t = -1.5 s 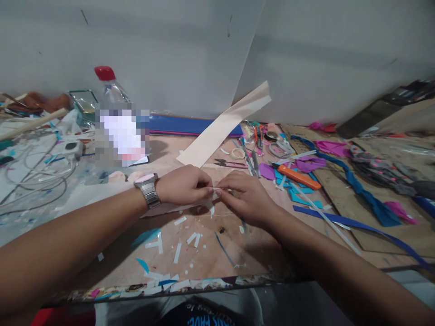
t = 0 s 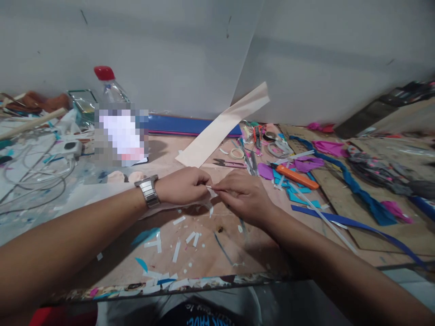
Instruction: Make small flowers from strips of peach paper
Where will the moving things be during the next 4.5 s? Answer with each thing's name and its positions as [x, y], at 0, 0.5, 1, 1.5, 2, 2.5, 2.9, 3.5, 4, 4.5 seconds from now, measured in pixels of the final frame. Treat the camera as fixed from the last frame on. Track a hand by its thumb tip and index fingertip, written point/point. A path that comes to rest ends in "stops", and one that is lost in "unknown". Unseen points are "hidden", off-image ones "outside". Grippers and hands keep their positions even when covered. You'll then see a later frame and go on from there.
left hand: [208, 192]/[209, 198] [201, 190]/[206, 195] [198, 190]/[207, 194] [207, 186]/[207, 192] [215, 186]/[209, 192] [217, 186]/[212, 191] [220, 187]/[213, 191] [218, 186]/[212, 192] [215, 188]/[205, 195] [214, 193]/[202, 199]
right hand: [217, 188]/[210, 190] [218, 189]/[212, 192] [218, 188]/[212, 192] [217, 188]/[213, 190] [216, 186]/[216, 187] [219, 185]/[219, 187] [220, 185]/[220, 188] [220, 186]/[219, 188] [221, 184]/[220, 187] [217, 189]/[218, 191]

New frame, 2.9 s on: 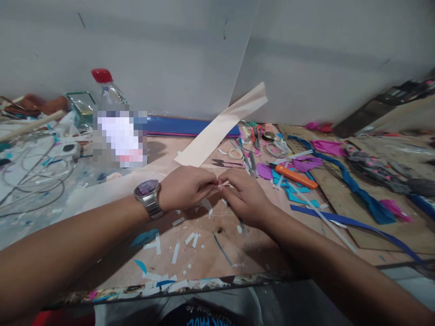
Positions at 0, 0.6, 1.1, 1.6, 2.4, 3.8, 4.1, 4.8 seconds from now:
peach paper strip with twisted edge: [217, 188] [215, 190] [213, 193] [211, 195] [209, 192] [210, 198] [209, 196] [211, 192]
left hand: [219, 187]/[212, 191] [216, 187]/[211, 192] [213, 189]/[204, 196] [213, 194]/[201, 199] [201, 188]/[199, 196] [216, 194]/[207, 201] [213, 193]/[206, 199] [213, 189]/[206, 194]

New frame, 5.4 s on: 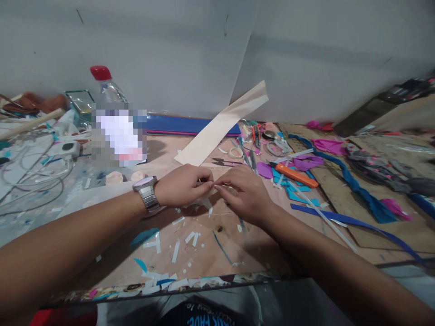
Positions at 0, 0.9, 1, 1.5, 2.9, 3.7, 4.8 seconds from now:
peach paper strip with twisted edge: [212, 190] [217, 188] [218, 189] [218, 191] [215, 178] [216, 178] [219, 180]
left hand: [214, 185]/[208, 192] [217, 186]/[209, 189] [216, 187]/[209, 190] [215, 187]/[210, 190] [212, 173]/[208, 179] [216, 172]/[211, 178] [217, 178]/[214, 182]
right hand: [216, 185]/[216, 187] [221, 185]/[220, 188] [222, 187]/[219, 189] [221, 187]/[221, 190] [236, 170]/[241, 162] [223, 174]/[226, 187] [212, 188]/[218, 195]

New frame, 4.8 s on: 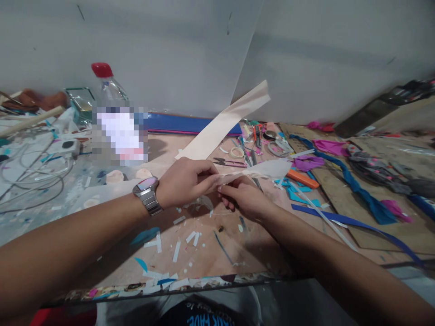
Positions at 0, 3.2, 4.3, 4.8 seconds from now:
peach paper strip with twisted edge: [221, 180] [205, 178] [211, 176] [211, 182]
left hand: [219, 178]/[216, 182] [202, 164]/[196, 173] [201, 166]/[195, 173] [206, 170]/[201, 179]

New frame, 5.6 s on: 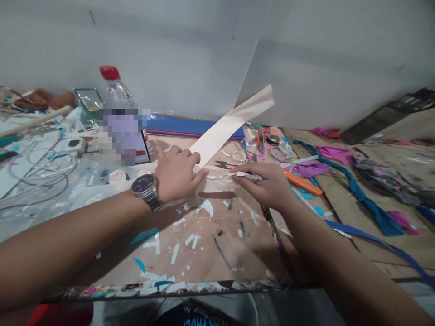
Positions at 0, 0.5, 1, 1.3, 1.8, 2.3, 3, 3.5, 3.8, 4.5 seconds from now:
peach paper strip with twisted edge: [211, 181] [210, 183] [219, 188] [218, 190] [219, 193] [219, 195] [220, 194] [219, 195] [219, 192] [220, 191]
left hand: [207, 169]/[198, 166] [199, 158]/[190, 155] [219, 190]/[207, 194] [218, 189]/[206, 195] [223, 190]/[209, 197] [221, 191]/[210, 197] [221, 189]/[213, 195] [223, 187]/[216, 193] [220, 184]/[215, 190] [221, 184]/[217, 189]
right hand: [234, 176]/[229, 174] [233, 176]/[228, 175] [226, 181]/[222, 181] [225, 184]/[221, 182] [221, 185]/[220, 188] [220, 186]/[220, 187] [223, 187]/[224, 189] [221, 193]/[221, 186] [224, 185]/[222, 177] [224, 181]/[225, 183]

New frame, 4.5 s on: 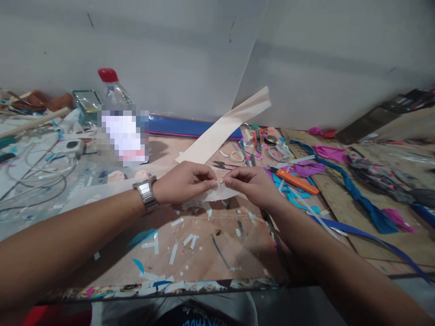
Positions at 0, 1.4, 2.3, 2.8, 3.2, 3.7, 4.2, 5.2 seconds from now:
left hand: [219, 184]/[215, 189] [220, 179]/[216, 185] [223, 182]/[217, 187] [223, 182]/[216, 190] [224, 186]/[220, 190] [218, 196]/[210, 195] [213, 186]/[209, 191] [214, 191]/[209, 195]
right hand: [222, 181]/[223, 183] [228, 189]/[225, 197] [227, 194]/[227, 201] [223, 179]/[221, 180] [222, 180]/[224, 186] [236, 170]/[232, 176] [235, 172]/[237, 178] [216, 189]/[218, 192]

